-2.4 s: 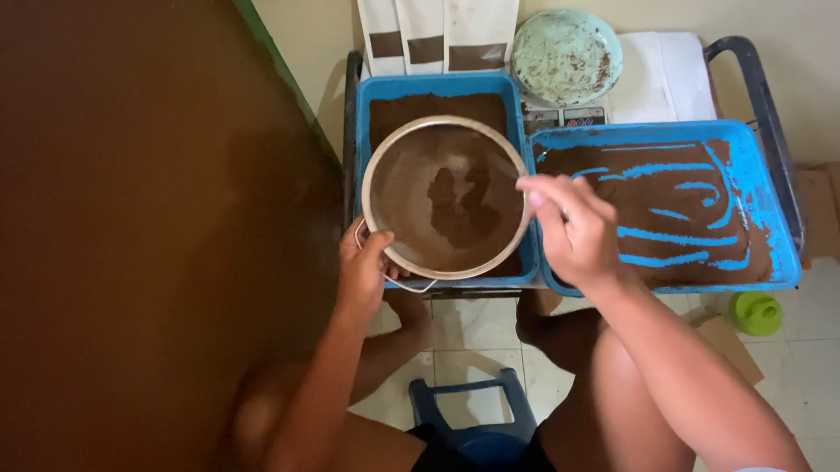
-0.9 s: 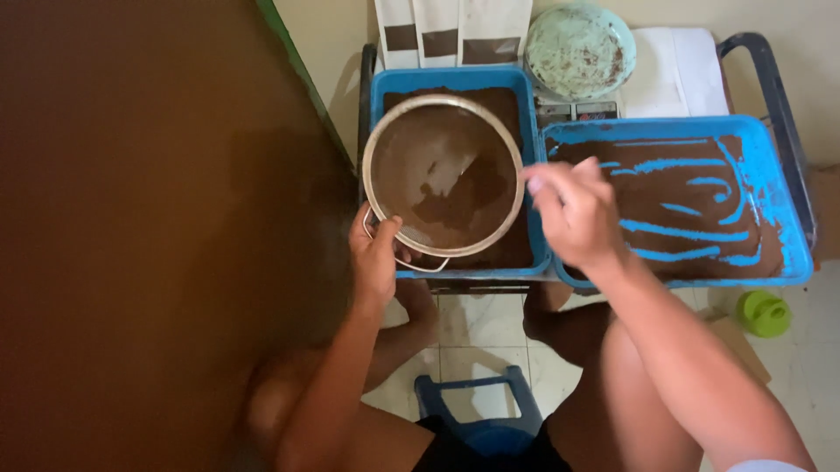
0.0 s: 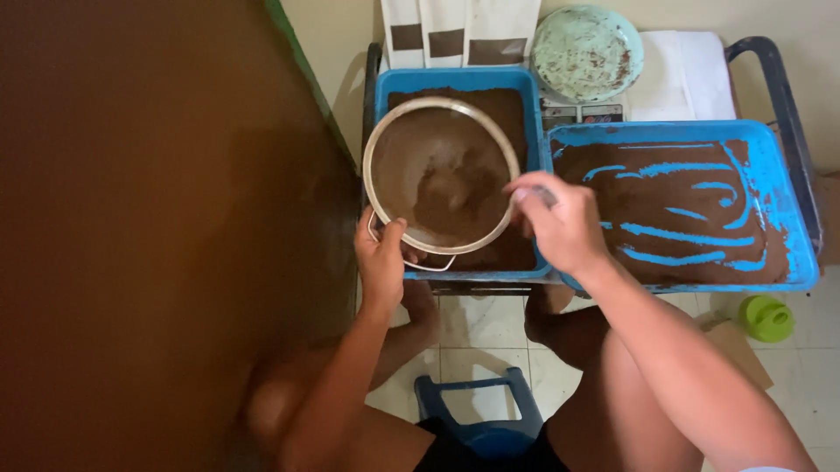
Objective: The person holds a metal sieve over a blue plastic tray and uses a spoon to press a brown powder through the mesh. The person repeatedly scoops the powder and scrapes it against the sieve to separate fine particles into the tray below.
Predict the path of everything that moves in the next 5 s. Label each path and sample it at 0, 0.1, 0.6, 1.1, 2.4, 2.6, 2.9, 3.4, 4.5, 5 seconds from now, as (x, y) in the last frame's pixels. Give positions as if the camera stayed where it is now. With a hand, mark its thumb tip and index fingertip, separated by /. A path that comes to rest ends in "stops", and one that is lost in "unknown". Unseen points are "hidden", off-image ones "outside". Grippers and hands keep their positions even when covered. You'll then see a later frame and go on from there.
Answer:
round metal mesh sieve: (441, 176) (442, 176) (439, 178) (446, 177) (441, 181) (442, 177) (441, 175) (436, 172) (460, 193) (454, 186)
metal spoon: (488, 187) (493, 186) (486, 189) (507, 157) (501, 175) (491, 201) (501, 157) (458, 191) (494, 193) (483, 206)
right hand: (520, 194)/(507, 193) (526, 185)/(513, 183) (510, 204)/(497, 203) (542, 170)/(527, 163) (526, 186)/(516, 187) (512, 248)/(499, 247) (523, 203)/(508, 202) (491, 238)/(462, 227) (519, 216)/(507, 223) (516, 233)/(503, 243)

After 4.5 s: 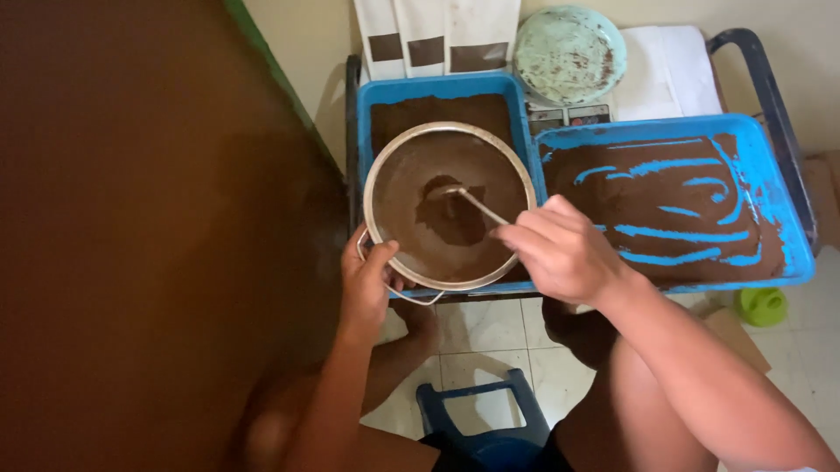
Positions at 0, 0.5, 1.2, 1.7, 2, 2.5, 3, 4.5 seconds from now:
round metal mesh sieve: (449, 206) (442, 199) (443, 198) (438, 194) (446, 202) (437, 200) (418, 193) (437, 224)
metal spoon: (483, 208) (473, 223) (500, 184) (490, 230) (510, 173) (484, 191) (493, 216) (500, 209)
left hand: (394, 244)/(388, 227) (386, 245)/(380, 228) (388, 248)/(381, 230) (384, 242)/(376, 224) (385, 246)/(380, 228) (383, 242)/(378, 226) (364, 235)/(358, 222) (370, 245)/(370, 221)
right hand: (511, 232)/(499, 239) (509, 249)/(496, 259) (533, 212)/(516, 218) (529, 245)/(511, 256) (544, 206)/(524, 206) (512, 214)/(495, 222) (545, 236)/(523, 245) (533, 225)/(523, 235)

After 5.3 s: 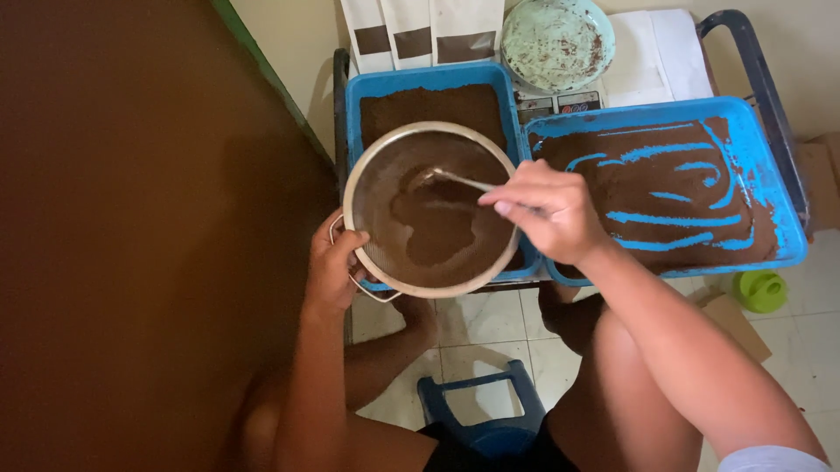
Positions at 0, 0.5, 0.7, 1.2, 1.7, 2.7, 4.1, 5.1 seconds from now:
round metal mesh sieve: (432, 210) (414, 185) (440, 209) (403, 194) (445, 226) (437, 229) (454, 229) (429, 199)
metal spoon: (470, 184) (447, 207) (443, 185) (507, 188) (470, 197) (492, 196) (484, 199) (455, 225)
left hand: (365, 236)/(365, 213) (356, 229)/(350, 212) (374, 237)/(372, 216) (340, 231)/(334, 204) (375, 245)/(374, 215) (362, 247)/(360, 214) (380, 243)/(380, 217) (377, 230)/(374, 217)
right hand: (498, 201)/(483, 204) (483, 217)/(472, 225) (478, 203)/(466, 209) (547, 208)/(538, 217) (504, 213)/(496, 224) (528, 212)/(519, 222) (516, 212)/(504, 220) (473, 228)/(470, 245)

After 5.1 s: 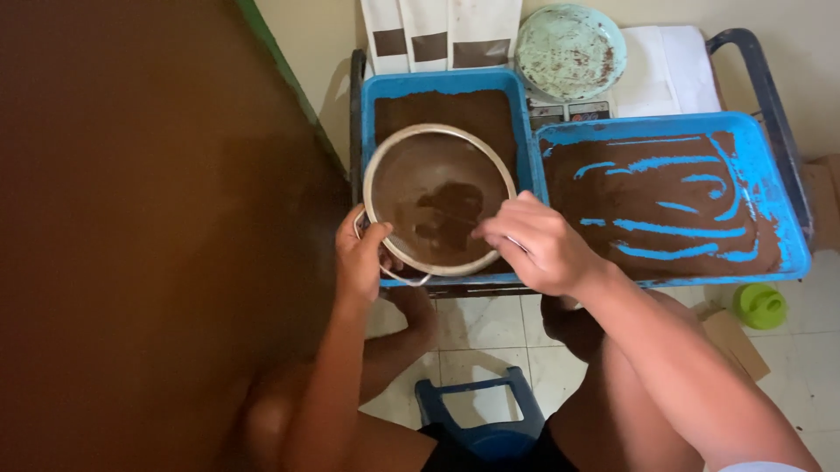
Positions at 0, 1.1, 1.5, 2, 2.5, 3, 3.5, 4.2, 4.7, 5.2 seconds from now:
round metal mesh sieve: (440, 199) (438, 171) (479, 181) (469, 160) (474, 122) (459, 66) (454, 87) (453, 93) (452, 96) (445, 96)
metal spoon: (469, 223) (540, 168) (555, 184) (586, 182) (586, 122) (582, 44) (576, 76) (552, 103) (553, 113) (535, 122)
left hand: (387, 227)/(385, 215) (390, 228)/(384, 229) (420, 230)/(415, 230) (407, 208)/(396, 209) (427, 172)/(421, 176) (417, 123)/(411, 120) (407, 144)/(400, 145) (403, 149)/(396, 148) stops
right hand: (486, 226)/(482, 242) (589, 207)/(568, 199) (613, 210)/(604, 206) (609, 213)/(596, 201) (605, 180)/(596, 169) (571, 100)/(557, 100) (571, 119)/(560, 112) (568, 148)/(555, 132) (562, 153)/(551, 143) (556, 152)/(543, 140)

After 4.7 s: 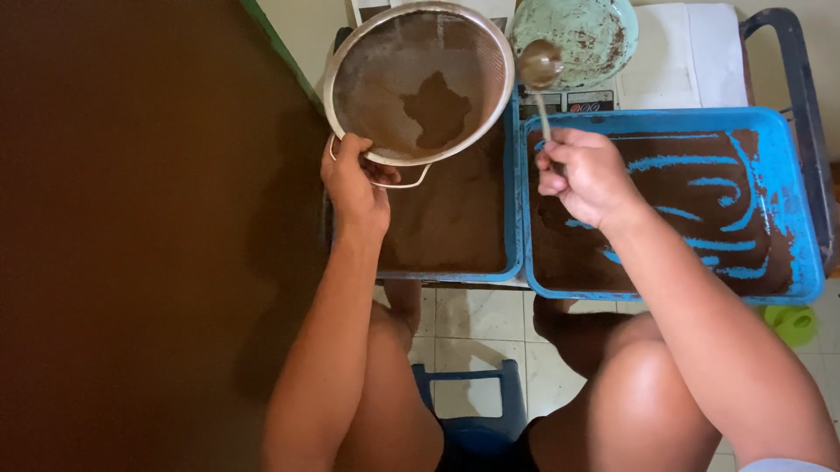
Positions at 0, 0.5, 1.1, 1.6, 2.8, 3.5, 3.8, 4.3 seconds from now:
round metal mesh sieve: (420, 85) (412, 86) (414, 88) (419, 87) (426, 97) (441, 96) (444, 103) (454, 105)
metal spoon: (541, 105) (519, 114) (524, 115) (523, 135) (527, 138) (542, 142) (541, 138) (559, 131)
left hand: (367, 141)/(358, 141) (363, 143)/(355, 141) (362, 143)/(353, 141) (366, 143)/(357, 142) (371, 147)/(363, 145) (384, 145)/(375, 145) (386, 150)/(378, 149) (392, 151)/(383, 145)
right hand: (548, 149)/(538, 137) (540, 148)/(528, 135) (559, 145)/(546, 128) (543, 128)/(537, 148) (568, 112)/(553, 135) (579, 110)/(562, 139) (596, 99)/(569, 127) (613, 89)/(576, 120)

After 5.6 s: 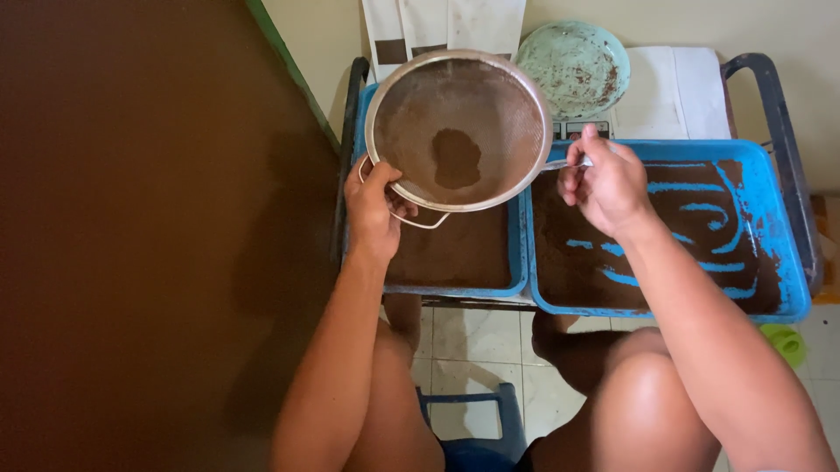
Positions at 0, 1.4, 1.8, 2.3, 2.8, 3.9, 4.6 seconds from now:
round metal mesh sieve: (458, 131) (455, 135) (443, 129) (416, 125) (412, 121) (447, 136) (455, 142)
metal spoon: (551, 165) (545, 168) (528, 175) (528, 181) (555, 171) (520, 129) (501, 166)
left hand: (398, 173)/(389, 166) (395, 174)/(387, 171) (383, 169)/(375, 171) (363, 169)/(354, 174) (359, 169)/(350, 175) (389, 172)/(380, 171) (398, 178)/(391, 170)
right hand: (591, 123)/(570, 159) (578, 130)/(560, 168) (581, 133)/(562, 172) (581, 150)/(566, 186) (598, 150)/(589, 191) (550, 183)/(538, 177) (523, 200)/(519, 203)

